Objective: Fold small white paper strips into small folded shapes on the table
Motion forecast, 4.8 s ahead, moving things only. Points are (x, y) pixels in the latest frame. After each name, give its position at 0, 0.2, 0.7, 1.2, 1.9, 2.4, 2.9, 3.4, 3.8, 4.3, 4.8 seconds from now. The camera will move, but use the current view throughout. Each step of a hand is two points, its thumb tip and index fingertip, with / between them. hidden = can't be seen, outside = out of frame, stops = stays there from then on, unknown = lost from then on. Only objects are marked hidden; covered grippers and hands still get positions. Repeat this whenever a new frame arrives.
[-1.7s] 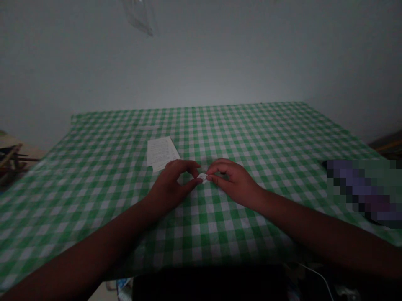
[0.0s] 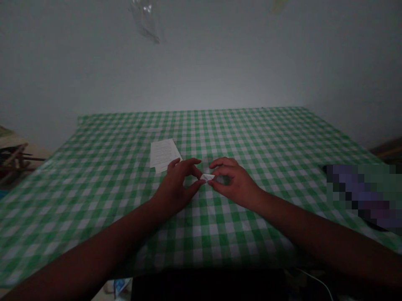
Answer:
left hand: (201, 181)/(201, 170) (201, 184)/(203, 171) (206, 183)/(206, 178) (205, 182)/(204, 184) (200, 181)/(198, 184) (200, 183)/(200, 180) (200, 182)/(202, 183) (201, 181)/(202, 181) (202, 182)/(203, 180) (202, 181)/(202, 180) (202, 185)/(202, 184)

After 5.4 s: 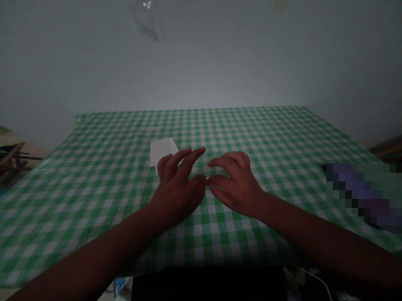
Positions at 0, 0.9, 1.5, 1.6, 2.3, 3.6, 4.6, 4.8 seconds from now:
left hand: (202, 183)/(203, 183) (200, 180)/(201, 179) (202, 180)/(203, 179) (202, 180)/(203, 179) (200, 177)/(200, 176) (207, 186)/(209, 184) (193, 173)/(193, 174) (194, 179)/(194, 180)
right hand: (213, 184)/(210, 185) (217, 179)/(214, 179) (216, 178)/(216, 179) (216, 178)/(216, 179) (215, 179)/(214, 175) (213, 185)/(211, 185) (222, 174)/(222, 176) (220, 176)/(220, 180)

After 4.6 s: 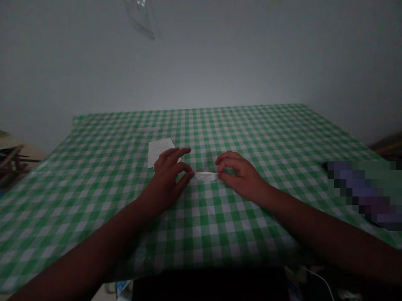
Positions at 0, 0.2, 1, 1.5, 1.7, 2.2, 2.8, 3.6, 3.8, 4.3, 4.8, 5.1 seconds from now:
left hand: (191, 173)/(191, 175) (192, 180)/(193, 181) (196, 191)/(206, 185) (192, 197)/(209, 184) (192, 199)/(207, 188) (189, 201)/(205, 188) (192, 201)/(205, 192) (188, 197)/(195, 198) (187, 192)/(190, 193) (194, 200)/(205, 190) (194, 198)/(205, 188) (193, 200)/(207, 185)
right hand: (220, 174)/(220, 177) (219, 176)/(219, 180) (215, 181)/(212, 181) (219, 194)/(207, 190) (220, 196)/(206, 190) (221, 198)/(208, 190) (229, 181)/(220, 179) (219, 198)/(204, 193) (218, 198)/(203, 193) (220, 197)/(205, 191) (226, 184)/(220, 183) (221, 185)/(210, 178)

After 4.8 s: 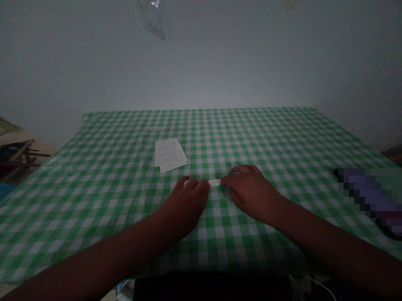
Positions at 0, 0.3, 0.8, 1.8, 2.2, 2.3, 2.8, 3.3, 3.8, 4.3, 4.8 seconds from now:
left hand: (199, 199)/(210, 189) (198, 200)/(213, 186) (195, 199)/(208, 188) (193, 196)/(204, 189) (193, 190)/(199, 186) (190, 187)/(193, 186) (200, 200)/(210, 192) (205, 189)/(208, 188) (203, 188)/(209, 185) (204, 189)/(212, 187) (204, 188)/(212, 186)
right hand: (232, 186)/(225, 184) (227, 187)/(216, 180) (234, 186)/(223, 180) (230, 191)/(217, 184) (231, 190)/(216, 184) (232, 190)/(216, 184) (234, 188)/(219, 183) (227, 181)/(222, 178) (218, 188)/(216, 186) stops

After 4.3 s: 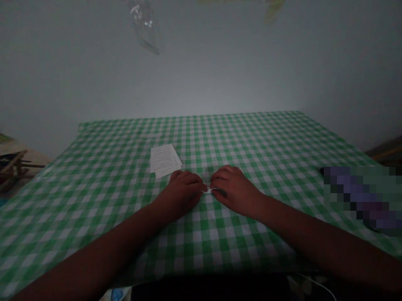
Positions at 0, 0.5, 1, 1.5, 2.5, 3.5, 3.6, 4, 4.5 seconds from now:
small folded paper boat: (209, 190) (206, 190) (204, 189) (204, 189) (204, 182) (202, 180) (202, 176) (206, 168) (204, 168)
left hand: (199, 193)/(207, 191) (199, 192)/(207, 190) (200, 194)/(206, 188) (200, 194)/(205, 189) (197, 188)/(201, 177) (192, 182)/(197, 174) (191, 181)/(197, 170) (189, 179)/(187, 163) (181, 174)/(180, 164)
right hand: (213, 192)/(210, 190) (214, 191)/(211, 191) (213, 191)/(210, 192) (214, 191)/(211, 191) (211, 188)/(214, 183) (215, 181)/(213, 181) (215, 178)/(214, 177) (218, 173)/(216, 169) (211, 197)/(200, 190)

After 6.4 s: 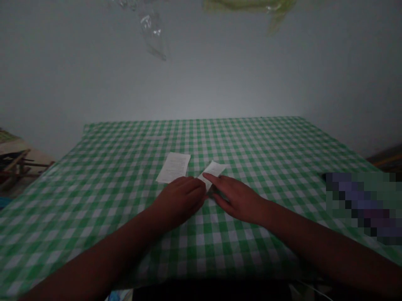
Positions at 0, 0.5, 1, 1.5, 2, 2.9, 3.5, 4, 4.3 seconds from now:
single white printed paper sheet: (210, 176) (217, 175) (217, 187) (216, 169) (219, 175) (209, 192) (212, 195) (211, 187) (211, 190)
stack of white printed papers: (174, 168) (174, 166) (166, 165) stops
left hand: (204, 196)/(203, 196) (196, 187)/(197, 186) (187, 181)/(186, 177) (194, 187)/(200, 178) (196, 189)/(199, 179) (201, 208)/(208, 198) (203, 221)/(219, 207) (203, 218)/(218, 199) (204, 219)/(221, 202)
right hand: (215, 196)/(202, 177) (220, 187)/(216, 184) (217, 197)/(217, 195) (220, 182)/(216, 173) (220, 185)/(218, 183) (223, 202)/(217, 201) (227, 194)/(220, 183) (233, 190)/(227, 190) (230, 190)/(220, 190)

